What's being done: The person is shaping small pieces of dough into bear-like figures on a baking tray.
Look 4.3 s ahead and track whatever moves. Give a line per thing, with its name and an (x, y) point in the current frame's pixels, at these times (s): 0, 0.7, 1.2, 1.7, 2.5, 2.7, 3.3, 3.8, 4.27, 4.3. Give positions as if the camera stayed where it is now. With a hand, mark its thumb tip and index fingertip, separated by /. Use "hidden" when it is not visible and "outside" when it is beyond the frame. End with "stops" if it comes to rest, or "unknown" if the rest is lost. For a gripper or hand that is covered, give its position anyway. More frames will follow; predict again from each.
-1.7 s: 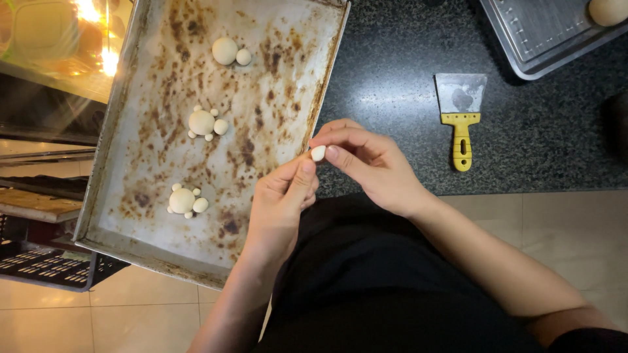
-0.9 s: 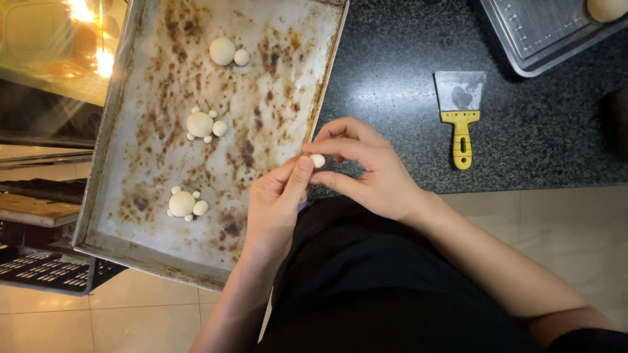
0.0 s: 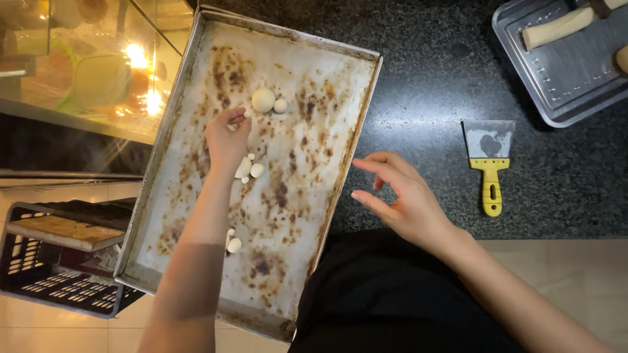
small dough ball: hidden hidden (306, 148) (348, 185) (351, 206) (354, 208) (363, 199) (372, 181) (363, 185) (364, 185)
small dough ball: hidden hidden hidden hidden hidden hidden (340, 208) (328, 214) (342, 212) (342, 213)
left hand: (247, 118)/(241, 110) (250, 114)/(242, 103) (298, 148)/(308, 137) (338, 187)/(342, 169) (344, 206)/(353, 203) (343, 208)/(352, 210) (349, 212)/(352, 211) (337, 217)/(353, 199) (333, 188)/(356, 181) (335, 189)/(356, 182)
right hand: (355, 199)/(353, 163) (356, 191)/(352, 165) (360, 181)/(356, 168) (359, 195)/(350, 175) (350, 227)/(345, 194) (353, 219)/(346, 203) (361, 212)/(359, 209) (373, 186)/(375, 170) (374, 188)/(365, 175) (375, 187)/(365, 174)

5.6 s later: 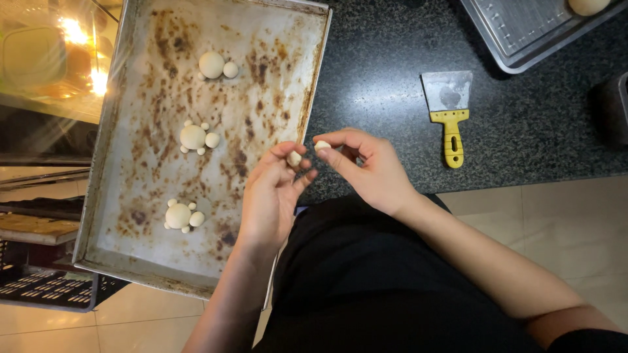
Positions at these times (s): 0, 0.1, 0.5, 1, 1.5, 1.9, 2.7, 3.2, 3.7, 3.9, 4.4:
small dough ball: (322, 146) (317, 152) (311, 159) (315, 160) (310, 150) (313, 154) (313, 156) (312, 151) (314, 149) (313, 148) (302, 150)
small dough ball: (294, 159) (295, 161) (299, 169) (304, 179) hidden hidden hidden (283, 171) hidden hidden hidden
left hand: (290, 167)/(293, 146) (296, 162)/(306, 145) (293, 149)/(310, 161) (293, 149)/(320, 168) (299, 157)/(304, 148) (297, 150)/(310, 155) (299, 154)/(309, 148) (313, 164)/(305, 142) (305, 157)/(319, 155) (306, 156)/(323, 170) (305, 158)/(320, 150)
right hand: (323, 155)/(316, 143) (319, 160)/(314, 138) (317, 169)/(309, 135) (318, 167)/(315, 160) (322, 157)/(311, 148) (323, 156)/(312, 154) (323, 154)/(310, 157) (328, 151)/(314, 152) (322, 160)/(322, 152) (321, 158)/(330, 149) (318, 165)/(317, 153)

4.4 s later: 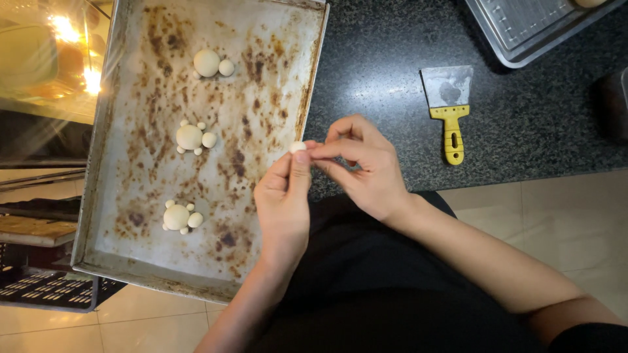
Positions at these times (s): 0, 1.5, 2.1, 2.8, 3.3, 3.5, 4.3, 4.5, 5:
small dough ball: (298, 148) (317, 154) (309, 158) (234, 31) (184, 23) (183, 22) (191, 26) (190, 37) (190, 37)
left hand: (302, 156)/(317, 148) (305, 159)/(320, 153) (307, 160)/(316, 162) (246, 122)/(244, 111) (203, 78)/(189, 69) (202, 77)/(188, 67) (215, 74)/(193, 60) (215, 77)/(192, 65) (271, 101)/(273, 86)
right hand: (316, 163)/(314, 152) (314, 177)/(309, 145) (311, 175)/(305, 148) (263, 60)/(254, 42) (208, 32)/(197, 34) (207, 34)/(199, 39) (215, 39)/(207, 41) (221, 33)/(199, 25) (296, 101)/(292, 85)

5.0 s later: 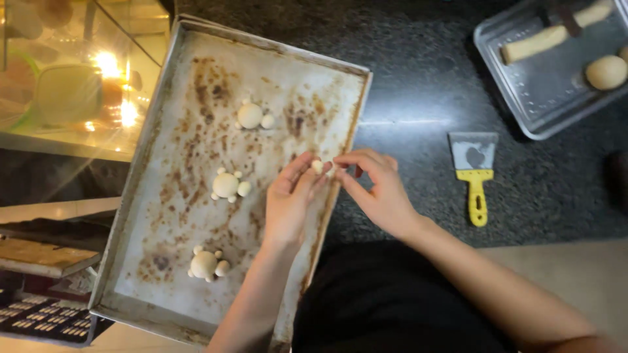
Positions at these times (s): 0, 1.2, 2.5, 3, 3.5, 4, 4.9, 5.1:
small dough ball: (318, 167) (385, 252) (380, 234) (379, 230) (381, 241) (379, 233) stops
left hand: (310, 171)/(311, 154) (367, 255)/(370, 251) (367, 233)/(361, 209) (366, 233)/(374, 223) (368, 238)/(367, 219) (368, 236)/(374, 227) (365, 234)/(371, 231) (366, 238)/(368, 231)
right hand: (339, 177)/(336, 162) (382, 263)/(385, 253) (397, 244)/(396, 201) (398, 240)/(385, 226) (392, 241)/(378, 234) (391, 239)/(383, 235) (393, 239)/(381, 233) (391, 244)/(378, 234)

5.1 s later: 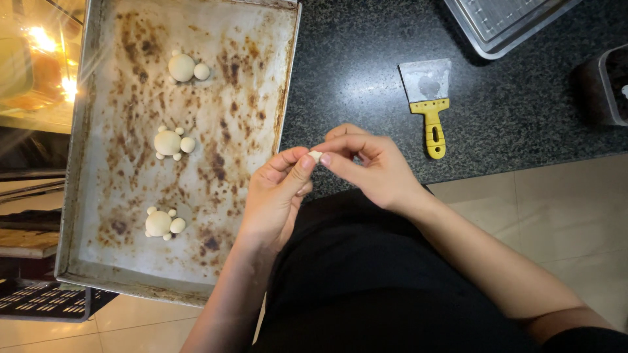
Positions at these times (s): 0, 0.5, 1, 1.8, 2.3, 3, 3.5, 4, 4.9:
small dough ball: (315, 156) (316, 160) (313, 155) (315, 150) (315, 148) (321, 149) (315, 151) (283, 141) (199, 59)
small dough scrap: hidden hidden (278, 175) hidden hidden hidden hidden hidden (219, 139)
left hand: (306, 160)/(309, 154) (300, 158)/(318, 160) (315, 166)/(308, 149) (317, 163)/(323, 150) (320, 159)/(329, 147) (315, 159)/(319, 147) (307, 157)/(319, 153) (275, 152)/(289, 146) (212, 143)/(212, 135)
right hand: (327, 161)/(315, 154) (328, 162)/(323, 168) (327, 161)/(317, 159) (320, 161)/(334, 149) (325, 160)/(329, 148) (333, 151)/(320, 141) (322, 164)/(313, 145) (293, 150)/(285, 138) (211, 63)/(206, 61)

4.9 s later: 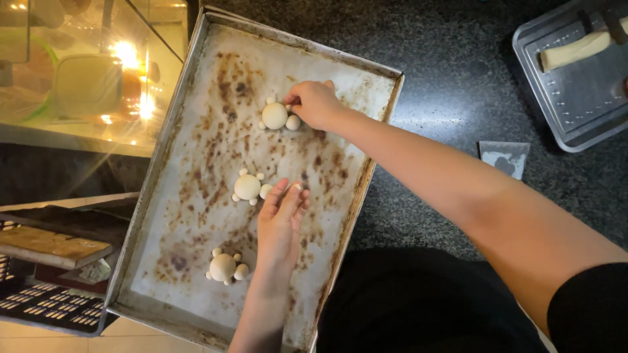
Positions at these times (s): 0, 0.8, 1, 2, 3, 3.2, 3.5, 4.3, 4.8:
small dough ball: (289, 107) (285, 90) stops
small dough scrap: (297, 187) (325, 188) (364, 181) hidden hidden hidden (495, 50) hidden hidden
left hand: (293, 192)/(289, 181) (321, 194)/(321, 182) (357, 183)/(358, 176) (504, 47)/(504, 43) (505, 54)/(503, 50) (502, 48)/(496, 53) (505, 30)/(499, 46) (515, 51)/(503, 45) (502, 51)/(493, 36)
right hand: (293, 109)/(288, 106) (336, 102)/(331, 96) (444, 149)/(442, 141) (569, 126)/(562, 121) (530, 59)/(548, 26) (523, 55)/(534, 36) (528, 55)/(538, 36) (528, 55)/(538, 36) (530, 51)/(532, 48)

